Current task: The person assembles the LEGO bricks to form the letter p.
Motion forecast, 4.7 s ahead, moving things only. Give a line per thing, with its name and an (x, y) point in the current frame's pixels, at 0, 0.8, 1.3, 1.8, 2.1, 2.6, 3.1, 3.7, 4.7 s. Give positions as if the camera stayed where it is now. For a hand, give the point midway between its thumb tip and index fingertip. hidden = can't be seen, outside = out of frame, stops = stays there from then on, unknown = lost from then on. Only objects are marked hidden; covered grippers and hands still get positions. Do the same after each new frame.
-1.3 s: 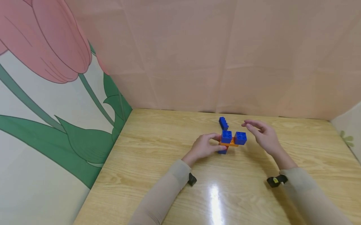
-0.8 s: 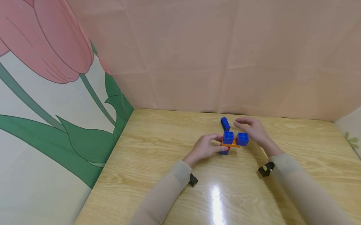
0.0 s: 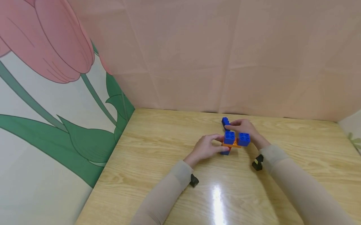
long blue LEGO brick: (226, 124) (227, 125) (229, 126) (233, 125) (234, 124) (236, 123) (239, 123) (239, 126) (236, 133)
right hand: (236, 126) (238, 128) (240, 128) (243, 127) (244, 125) (246, 124) (249, 124) (250, 128) (247, 134)

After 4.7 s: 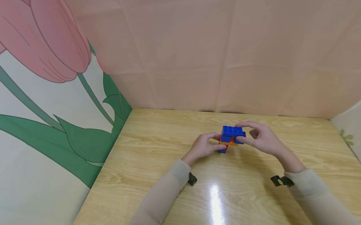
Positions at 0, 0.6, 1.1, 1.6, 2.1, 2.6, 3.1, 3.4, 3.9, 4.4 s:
left hand: (232, 142) (232, 141) (232, 142) (232, 142) (232, 142) (232, 142) (233, 142) (230, 142) (228, 146) (227, 148)
right hand: (244, 132) (237, 130) (237, 131) (237, 131) (239, 130) (249, 137) (249, 138) (248, 137) (246, 137) (241, 143)

